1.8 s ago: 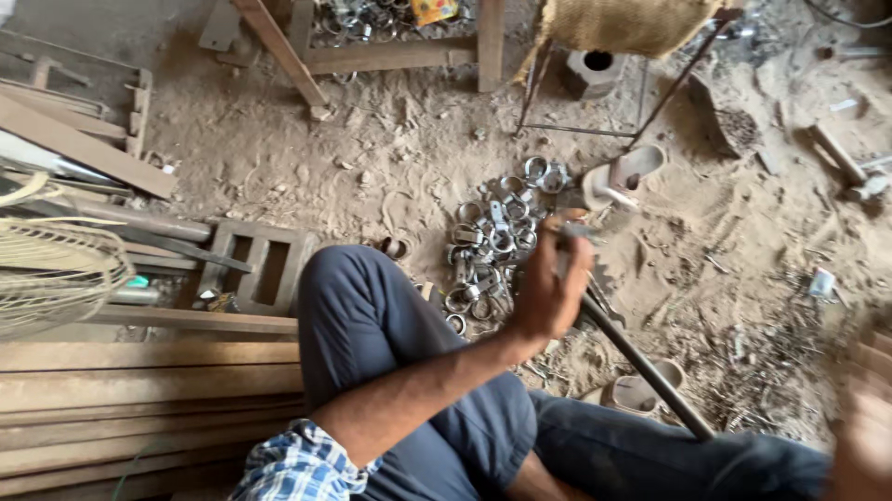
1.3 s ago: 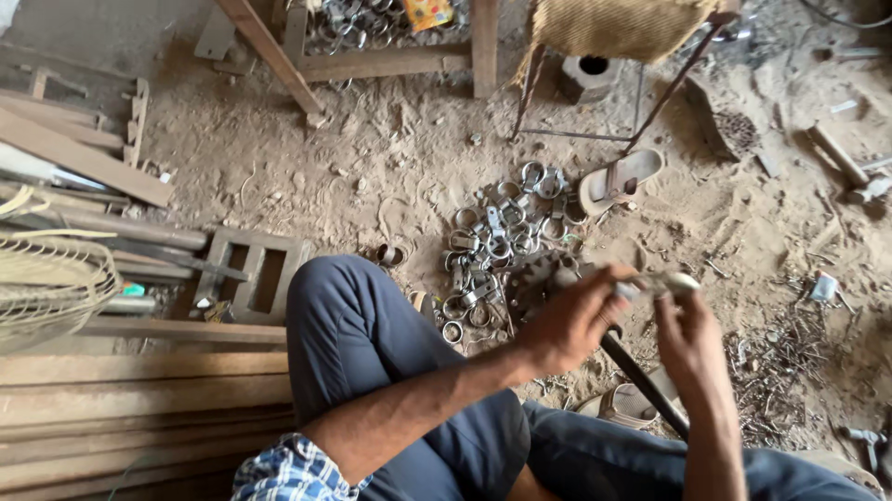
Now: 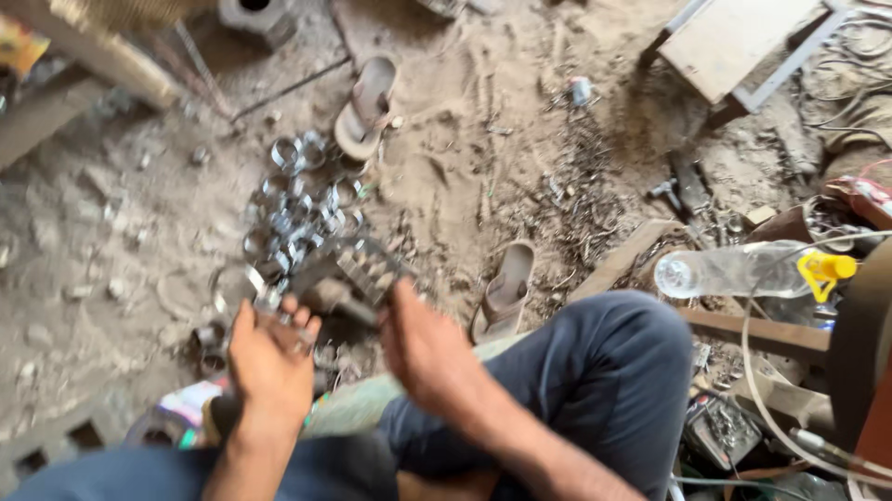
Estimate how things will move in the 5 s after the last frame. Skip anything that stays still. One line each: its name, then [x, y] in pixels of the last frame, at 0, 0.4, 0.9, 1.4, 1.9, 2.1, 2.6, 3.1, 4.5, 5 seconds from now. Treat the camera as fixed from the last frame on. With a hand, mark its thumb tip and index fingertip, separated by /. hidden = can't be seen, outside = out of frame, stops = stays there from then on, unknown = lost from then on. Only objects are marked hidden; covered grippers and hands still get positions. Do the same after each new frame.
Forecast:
steel ring clamp with flat tab: [256, 306] [257, 315] [261, 313] [257, 266] [248, 281] [254, 282] [261, 310] [247, 317] [266, 294] [281, 345]
small open-ended wrench: [376, 264] [372, 287] [364, 279] [374, 267] [299, 366] [290, 370] [259, 386] [292, 373] [280, 387] [288, 414]
left hand: [245, 303]/[279, 303] [238, 311]/[269, 305] [241, 304]/[276, 306] [263, 290]/[283, 284] [247, 310]/[269, 290] [249, 313]/[273, 293] [183, 324]/[284, 300] [161, 315]/[263, 294] [260, 290]/[276, 290] [220, 308]/[284, 332]
right hand: [384, 317]/[396, 307] [377, 317]/[386, 301] [372, 310]/[376, 305] [397, 286]/[397, 294] [374, 332]/[357, 314] [368, 350]/[355, 324] [350, 355]/[323, 312] [358, 353]/[343, 315] [361, 351]/[334, 312] [338, 383]/[309, 348]

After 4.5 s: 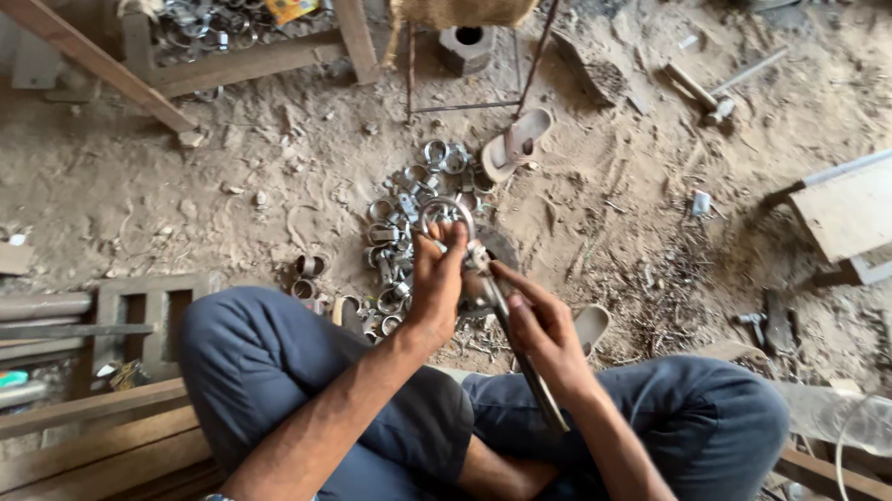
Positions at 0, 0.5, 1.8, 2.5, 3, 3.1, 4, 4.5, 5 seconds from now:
steel ring clamp with flat tab: [452, 234] [460, 271] [473, 274] [523, 271] [516, 280] [503, 286] [529, 294] [435, 186] hidden
small open-ended wrench: [496, 283] [494, 302] [528, 296] [572, 268] [566, 303] [548, 315] [587, 274] [578, 274] [572, 260]
left hand: [456, 227]/[453, 236] [439, 223]/[462, 264] [479, 236]/[474, 261] [522, 282]/[515, 262] [523, 288]/[520, 269] [526, 286]/[519, 274] [541, 304]/[528, 280] [454, 220]/[435, 198] [473, 245]/[469, 235]
right hand: [512, 303]/[498, 268] [485, 319]/[481, 281] [527, 314]/[516, 283] [526, 296]/[547, 263] [548, 301]/[553, 286] [533, 317]/[542, 301] [567, 272]/[566, 270] [569, 276]/[565, 266] [564, 277]/[569, 254]

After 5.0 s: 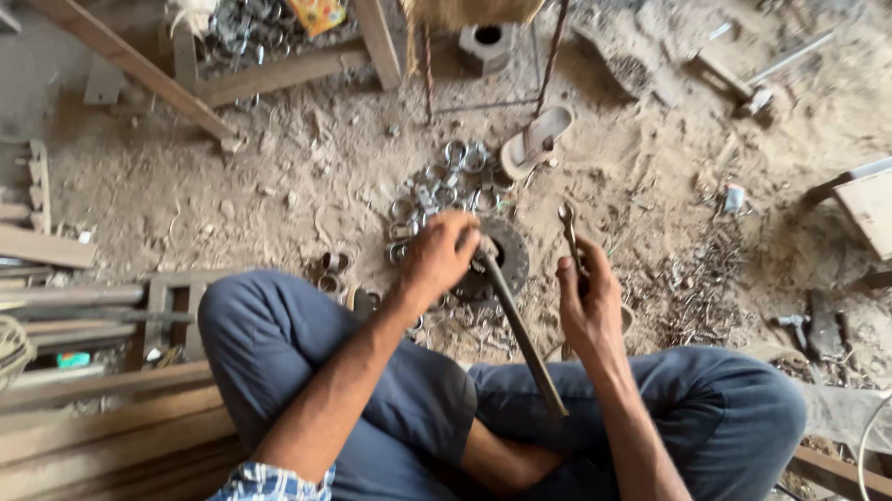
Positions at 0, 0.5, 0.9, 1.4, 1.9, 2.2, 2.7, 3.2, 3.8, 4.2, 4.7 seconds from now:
small open-ended wrench: [573, 244] [521, 278] hidden hidden hidden hidden hidden [509, 256] [604, 236] [579, 235] [553, 288]
steel ring clamp with flat tab: outside outside outside outside outside outside outside outside [551, 267] [513, 252] [518, 244]
left hand: [475, 230]/[473, 221] [472, 230]/[475, 223] [745, 358]/[844, 386] [770, 465]/outside [654, 274]/[714, 266] [521, 33]/outside outside outside [523, 279]/[540, 266] [511, 248]/[512, 261] [510, 239]/[499, 224]
right hand: [564, 260]/[572, 238] [514, 285]/[517, 247] [494, 291]/[508, 249] [491, 296]/[506, 255] [501, 285]/[515, 250] [501, 274]/[513, 243] [474, 294]/[492, 250] [502, 262]/[513, 243] [578, 246]/[594, 217] [575, 250]/[579, 226] [535, 273]/[536, 257]

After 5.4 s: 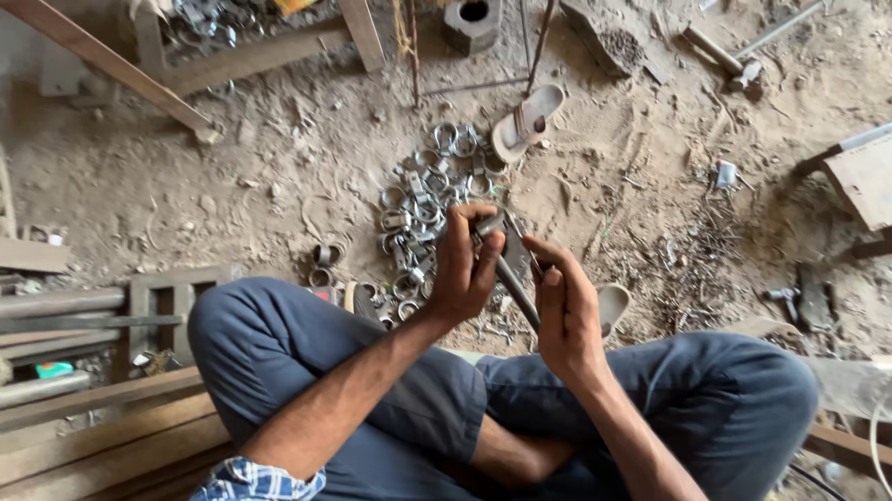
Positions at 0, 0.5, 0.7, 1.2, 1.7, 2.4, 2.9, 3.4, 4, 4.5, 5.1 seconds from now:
small open-ended wrench: [527, 250] [510, 245] [524, 260] [512, 261] [523, 256] [542, 277] [557, 326] [583, 237] [541, 286] [517, 275] [519, 269]
steel ring clamp with flat tab: [489, 227] [470, 226] [495, 248] [465, 227] [474, 218] [506, 260] [516, 317] [478, 212] [509, 255] [473, 242] [477, 234]
left hand: [495, 232]/[488, 214] [485, 232]/[476, 213] [504, 255]/[496, 222] [466, 229]/[484, 228] [461, 217]/[489, 227] [491, 218]/[498, 254] [515, 269]/[517, 312] [481, 214]/[482, 233] [524, 263]/[500, 248] [493, 246]/[488, 233] [491, 240]/[493, 245]
right hand: [550, 268]/[531, 242] [540, 264]/[520, 237] [536, 277]/[518, 294] [524, 284]/[525, 304] [530, 277]/[537, 294] [550, 286]/[565, 296] [553, 341]/[581, 314] [588, 256]/[571, 271] [547, 291]/[535, 319] [529, 292]/[523, 309] [532, 295]/[525, 302]

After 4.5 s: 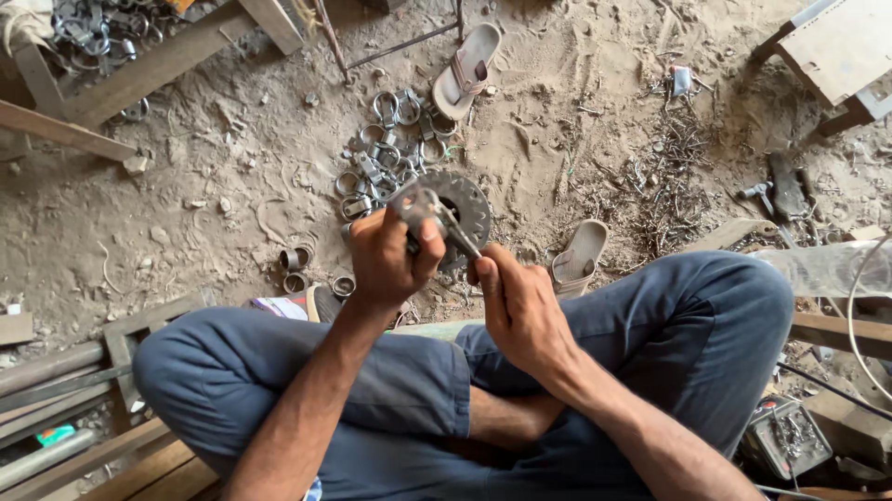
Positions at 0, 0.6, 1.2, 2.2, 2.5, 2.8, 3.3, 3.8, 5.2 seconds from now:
small open-ended wrench: [467, 242] [470, 234] [487, 228] [500, 258] [516, 312] [531, 216] [534, 191] [513, 214] [586, 189]
steel ring clamp with flat tab: [421, 216] [416, 209] [433, 206] [463, 259] [467, 330] [446, 224] [457, 210] [465, 233] [465, 230]
left hand: [434, 218]/[427, 204] [429, 213]/[435, 216] [411, 201]/[429, 203] [447, 224]/[457, 255] [476, 287]/[450, 324] [458, 231]/[463, 242] [447, 207]/[468, 202] [446, 217]/[463, 233] [448, 206]/[449, 232]
right hand: [481, 257]/[482, 276] [488, 259]/[485, 267] [493, 236]/[508, 246] [505, 270]/[520, 245] [511, 323]/[535, 272] [556, 210]/[551, 225] [529, 201]/[523, 204] [485, 233]/[486, 233] [630, 184]/[617, 162]

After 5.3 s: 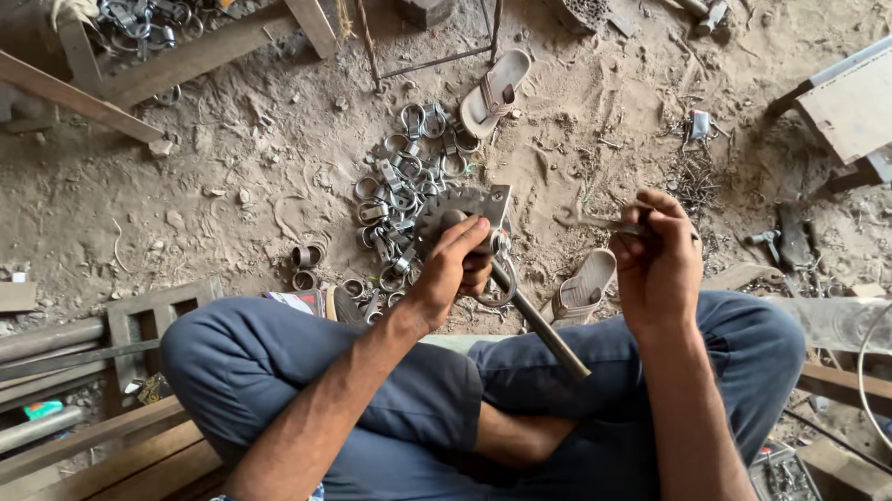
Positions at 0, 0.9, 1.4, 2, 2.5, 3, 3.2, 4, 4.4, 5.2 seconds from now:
small open-ended wrench: [620, 224] [569, 258] [574, 255] [584, 259] [593, 262] [586, 262] [581, 266] [584, 271] [590, 272] [507, 252]
steel ring clamp with flat tab: [496, 244] [532, 282] [534, 278] [553, 284] [551, 291] [527, 290] [525, 294] [523, 303] [521, 302] [471, 245]
left hand: [484, 223]/[479, 250] [526, 269]/[523, 250] [530, 268]/[531, 250] [549, 298]/[547, 264] [544, 297]/[544, 301] [518, 263]/[541, 287] [513, 267]/[538, 269] [525, 289]/[514, 265] [531, 298]/[513, 273] [458, 215]/[470, 246]
right hand: [653, 216]/[645, 196] [598, 215]/[597, 209] [603, 213]/[597, 212] [626, 213]/[585, 224] [641, 239]/[596, 229] [627, 242]/[612, 214] [615, 238]/[605, 212] [583, 251]/[606, 220] [583, 270]/[603, 244] [516, 306]/[514, 285]

